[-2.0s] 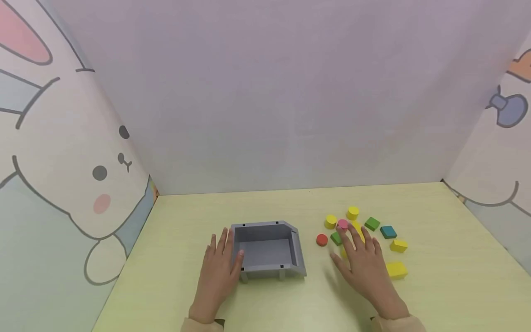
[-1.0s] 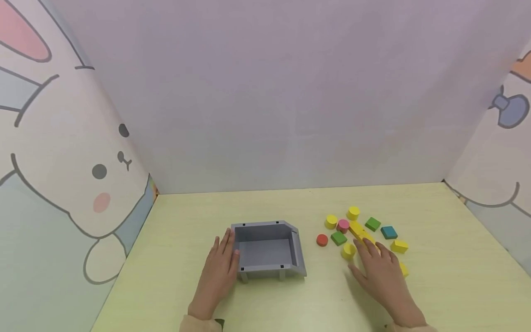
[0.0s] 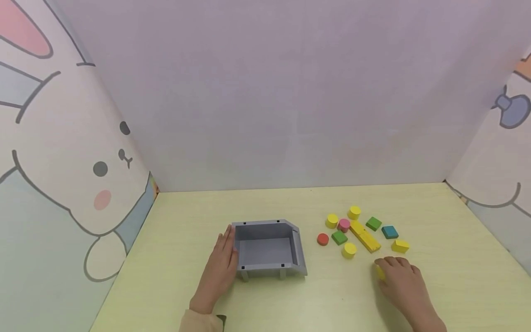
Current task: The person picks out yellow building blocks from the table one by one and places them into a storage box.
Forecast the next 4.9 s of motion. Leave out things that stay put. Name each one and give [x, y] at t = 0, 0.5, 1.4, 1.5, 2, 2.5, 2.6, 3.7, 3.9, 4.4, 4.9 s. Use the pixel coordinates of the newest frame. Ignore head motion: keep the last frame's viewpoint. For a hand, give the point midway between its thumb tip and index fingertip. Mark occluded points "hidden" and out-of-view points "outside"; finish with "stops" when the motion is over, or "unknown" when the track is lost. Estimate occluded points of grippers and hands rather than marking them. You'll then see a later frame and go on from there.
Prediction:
short yellow rectangular block: [390, 271] [390, 270] [387, 268] [386, 267] [382, 263] [374, 260] [372, 259] [340, 251] [334, 250] [318, 246] [307, 244]
right hand: [381, 271] [387, 269] [390, 266] [389, 266] [384, 263] [376, 259] [373, 258] [343, 248] [336, 246] [321, 243] [308, 241]

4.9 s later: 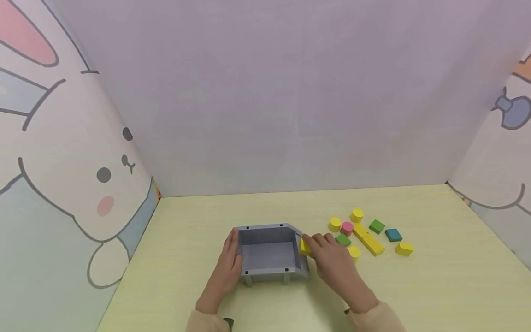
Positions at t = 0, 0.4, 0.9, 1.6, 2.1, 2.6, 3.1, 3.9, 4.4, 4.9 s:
short yellow rectangular block: [311, 247] [300, 246] [292, 249] [286, 252] [286, 255] [286, 258] [286, 261] stops
right hand: [312, 245] [304, 243] [294, 248] [289, 252] [288, 255] [288, 258] [288, 260] [288, 261] [289, 257] [296, 250]

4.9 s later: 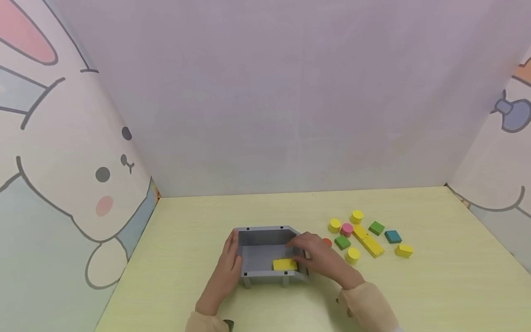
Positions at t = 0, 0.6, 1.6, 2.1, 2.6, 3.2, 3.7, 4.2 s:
right hand: [295, 251] [308, 246] [330, 247] [340, 250] [347, 253] [351, 254] [350, 253] [345, 250]

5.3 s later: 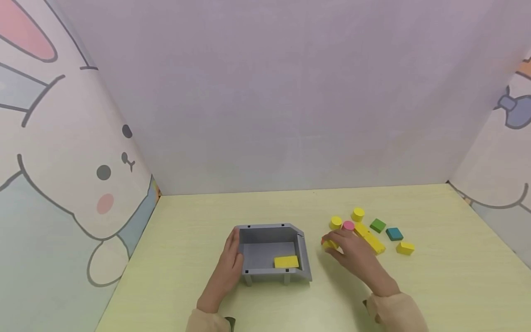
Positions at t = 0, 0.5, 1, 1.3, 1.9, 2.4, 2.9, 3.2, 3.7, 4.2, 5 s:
yellow cylinder block: [329, 244] [319, 244] [306, 244] [297, 245] [290, 249] stops
right hand: [329, 245] [319, 243] [307, 243] [298, 244] [291, 248] [290, 249] [290, 250] [291, 251] [291, 250] [296, 245] [314, 240]

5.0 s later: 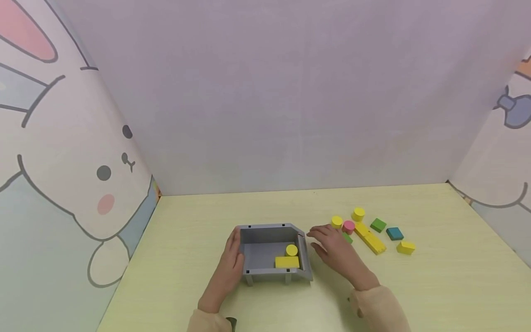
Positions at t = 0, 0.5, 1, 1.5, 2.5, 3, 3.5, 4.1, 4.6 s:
right hand: [315, 240] [327, 240] [340, 241] [351, 239] [367, 242] [371, 244] [374, 245] stops

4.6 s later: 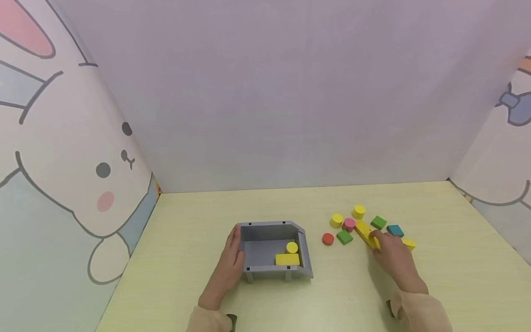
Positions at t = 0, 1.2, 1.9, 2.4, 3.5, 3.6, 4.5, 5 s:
long yellow plank block: [370, 236] [371, 236] [372, 236] [371, 233] [347, 233] [344, 233] [321, 238] [310, 241]
right hand: [376, 243] [379, 244] [381, 244] [380, 242] [358, 242] [356, 242] [335, 245] [325, 247]

